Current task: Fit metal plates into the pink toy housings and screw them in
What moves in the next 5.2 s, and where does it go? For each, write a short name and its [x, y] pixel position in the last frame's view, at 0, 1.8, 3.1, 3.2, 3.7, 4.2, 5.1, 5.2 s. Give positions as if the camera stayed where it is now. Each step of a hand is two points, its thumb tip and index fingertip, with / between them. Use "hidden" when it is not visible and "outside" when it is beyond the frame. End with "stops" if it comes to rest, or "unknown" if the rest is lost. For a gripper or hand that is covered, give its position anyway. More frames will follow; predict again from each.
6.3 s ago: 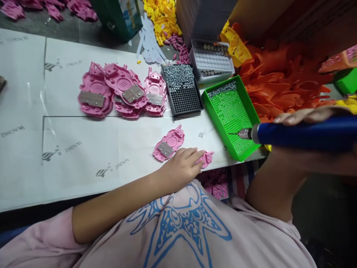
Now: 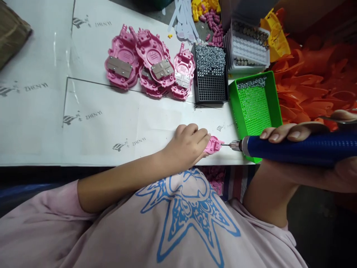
blue electric screwdriver: [296, 150] [327, 111] [334, 110] [335, 111] [340, 108] [336, 104] [339, 108] [342, 109]
right hand: outside/[326, 134] outside/[348, 93] outside/[348, 97] outside/[356, 96] outside outside/[355, 99] outside outside

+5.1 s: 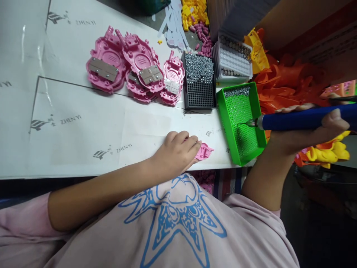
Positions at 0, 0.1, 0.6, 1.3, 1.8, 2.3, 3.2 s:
blue electric screwdriver: [306, 119] [308, 120] [305, 118] [308, 119] [302, 115] [305, 113] [307, 111]
right hand: [341, 115]/[321, 111] [349, 116]/[331, 113] [338, 112]/[321, 115] [346, 116]/[326, 113] [331, 107]/[311, 105] [339, 105]/[322, 100] [332, 102]/[320, 100]

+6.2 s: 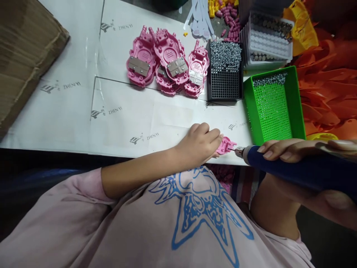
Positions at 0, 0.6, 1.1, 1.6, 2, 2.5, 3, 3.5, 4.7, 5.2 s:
pink toy housing with metal plate: [171, 57] [171, 57] [166, 55] [210, 127] [219, 128] [222, 128] stops
left hand: [218, 155]/[220, 138] [201, 105]/[203, 73] [182, 84]/[187, 66] [210, 147]/[222, 141] [214, 151]/[224, 146] [214, 150]/[224, 143] stops

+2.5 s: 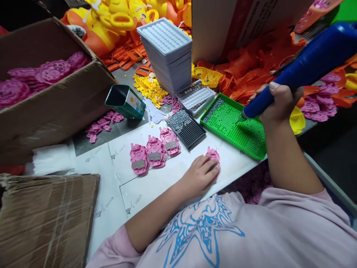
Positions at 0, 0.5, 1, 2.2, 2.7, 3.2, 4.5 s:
blue electric screwdriver: [296, 72] [291, 72] [282, 109] [256, 113] [299, 79] [292, 79] hidden
right hand: [272, 87]/[273, 86] [266, 88]/[273, 86] [294, 104]/[288, 92] [233, 131]/[233, 123] [287, 83]/[297, 79] [276, 87]/[282, 84] unknown

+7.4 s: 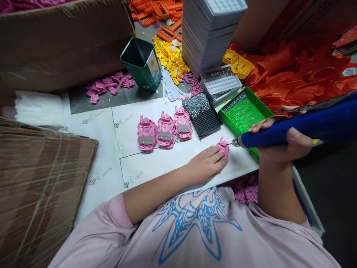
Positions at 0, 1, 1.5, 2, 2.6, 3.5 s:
blue electric screwdriver: [301, 127] [280, 139] [280, 137] [309, 113] [338, 90] [348, 76]
pink toy housing with metal plate: [183, 124] [183, 124] [183, 124] [183, 124] [190, 126] [223, 152]
left hand: [222, 171]/[228, 162] [224, 170]/[229, 161] [221, 170]/[228, 162] [211, 153]/[213, 141] [196, 144]/[199, 134] [219, 173]/[225, 163]
right hand: [290, 131]/[275, 125] [266, 147]/[268, 128] [273, 140]/[268, 128] unknown

